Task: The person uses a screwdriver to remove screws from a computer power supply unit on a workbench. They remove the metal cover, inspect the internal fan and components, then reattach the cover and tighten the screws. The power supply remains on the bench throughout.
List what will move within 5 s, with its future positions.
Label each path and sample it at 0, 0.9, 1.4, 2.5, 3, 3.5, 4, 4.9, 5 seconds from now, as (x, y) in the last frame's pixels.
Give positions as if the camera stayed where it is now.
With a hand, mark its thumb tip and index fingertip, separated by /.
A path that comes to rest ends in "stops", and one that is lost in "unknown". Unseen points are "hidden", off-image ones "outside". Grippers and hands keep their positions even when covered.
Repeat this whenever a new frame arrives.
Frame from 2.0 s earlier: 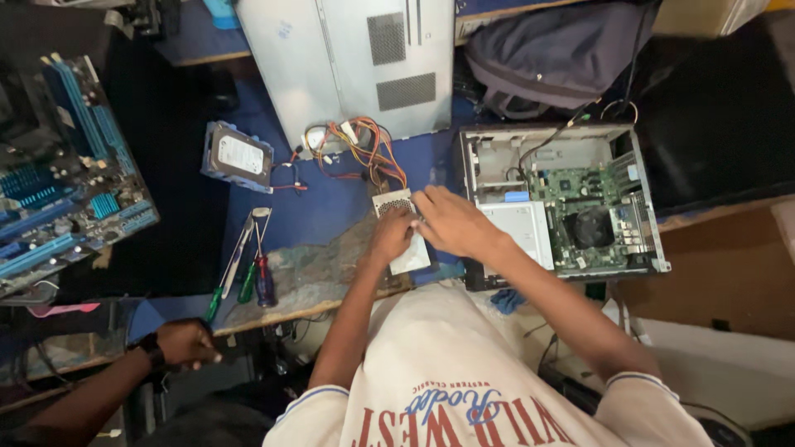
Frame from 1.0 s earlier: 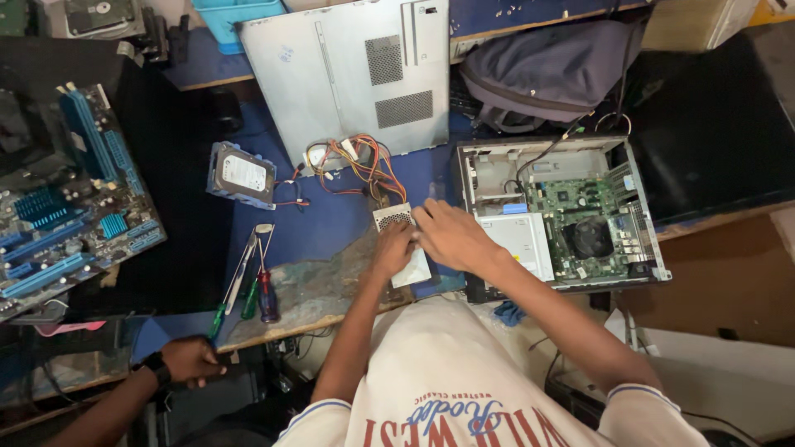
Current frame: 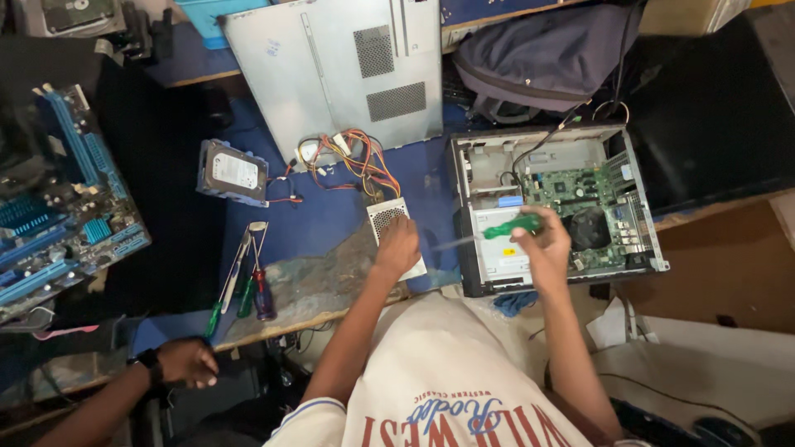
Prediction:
green-handled screwdriver: (499, 231) (404, 276) (410, 265) (362, 261) (377, 263) (422, 234) (420, 234) (412, 235) (410, 235)
small silver screw: hidden (424, 257) (420, 245) (502, 12) hidden hidden hidden hidden hidden
left hand: (413, 249)/(409, 231) (419, 258)/(417, 270) (410, 250)/(419, 254) (362, 242)/(372, 245) (370, 250)/(375, 251) (380, 253)/(383, 253) (393, 264)/(388, 269) stops
right hand: (515, 229)/(522, 212) (428, 262)/(426, 253) (423, 249)/(422, 244) (507, 1)/outside (443, 149)/(434, 160) (425, 219)/(429, 216) (427, 226)/(435, 219) (415, 229)/(418, 221) (413, 230)/(417, 223)

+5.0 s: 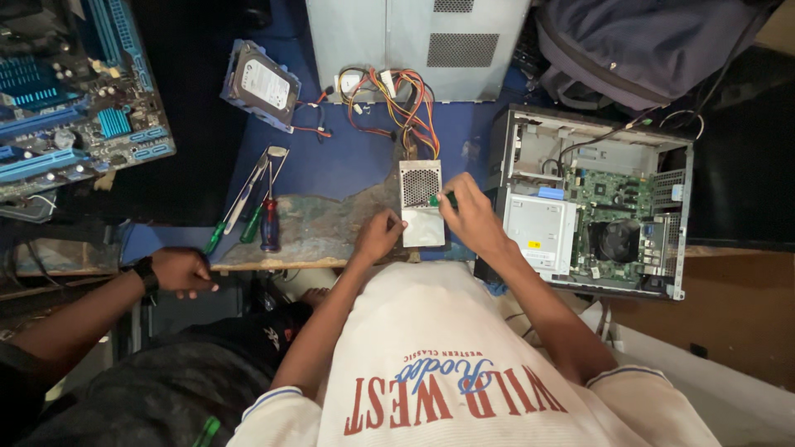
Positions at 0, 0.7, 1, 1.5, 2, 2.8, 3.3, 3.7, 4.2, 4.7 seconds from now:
left hand: (407, 222)/(398, 225) (402, 217)/(397, 207) (398, 214)/(399, 208) (399, 203)/(396, 197) (406, 204)/(401, 194) (406, 202)/(397, 190) (395, 202)/(395, 194) (401, 197)/(394, 189) (398, 197)/(396, 175) (398, 205)/(400, 190)
right hand: (440, 197)/(447, 191) (393, 210)/(401, 198) (389, 203)/(401, 190) (397, 202)/(400, 191) (393, 192)/(409, 182) (385, 194)/(406, 186) (390, 193)/(401, 187) (388, 192)/(405, 183) (397, 200)/(399, 185) (391, 199)/(397, 187)

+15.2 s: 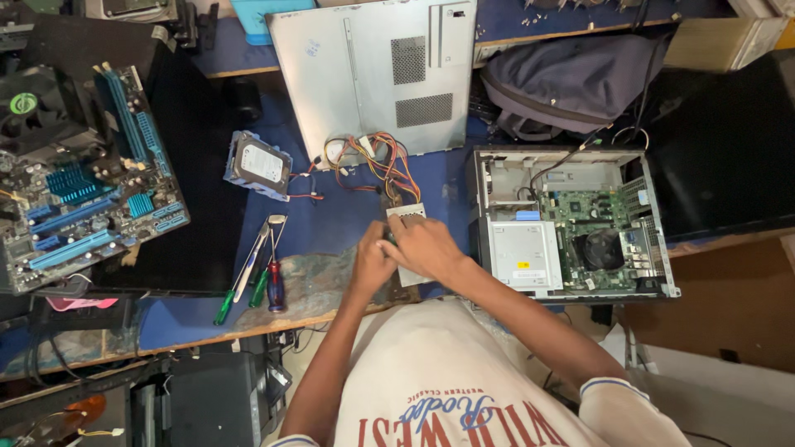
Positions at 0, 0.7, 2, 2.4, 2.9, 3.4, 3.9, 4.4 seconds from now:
right hand: (383, 244)/(397, 225) (389, 250)/(388, 230) (396, 243)/(393, 225) (399, 242)/(398, 227) (402, 242)/(396, 227) (394, 242)/(400, 227) (387, 246)/(402, 226) (393, 247)/(393, 230)

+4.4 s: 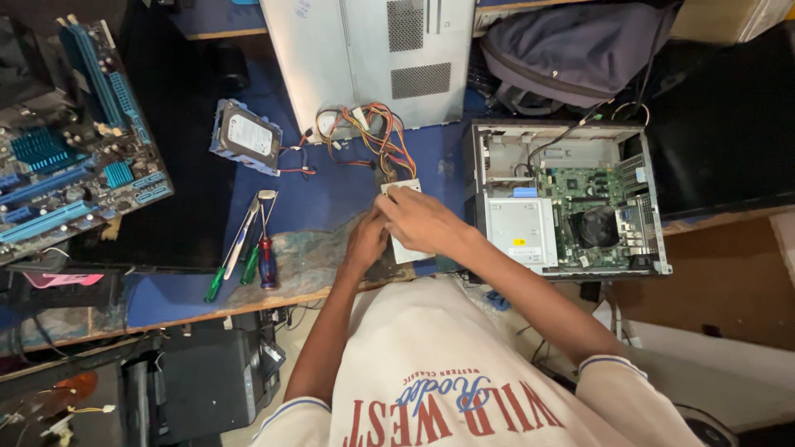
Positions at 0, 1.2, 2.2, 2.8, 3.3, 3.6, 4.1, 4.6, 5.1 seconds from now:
green-handled screwdriver: hidden hidden (400, 211) (477, 217) (476, 234) (433, 247) (410, 238) (408, 229) (403, 228)
small silver screw: hidden hidden hidden hidden hidden hidden (422, 240) (452, 179) hidden
left hand: (386, 230)/(391, 216) (385, 231)/(388, 215) (385, 230)/(389, 220) (388, 225)/(387, 220) (398, 218)/(395, 217) (422, 233)/(424, 234) (409, 239)/(412, 240) (399, 228)/(405, 227) (395, 225)/(399, 227)
right hand: (388, 225)/(388, 207) (379, 224)/(391, 203) (409, 219)/(402, 199) (486, 215)/(495, 205) (483, 227)/(492, 217) (439, 238)/(444, 226) (421, 242)/(424, 234) (457, 180)/(454, 178) (536, 9)/(546, 15)

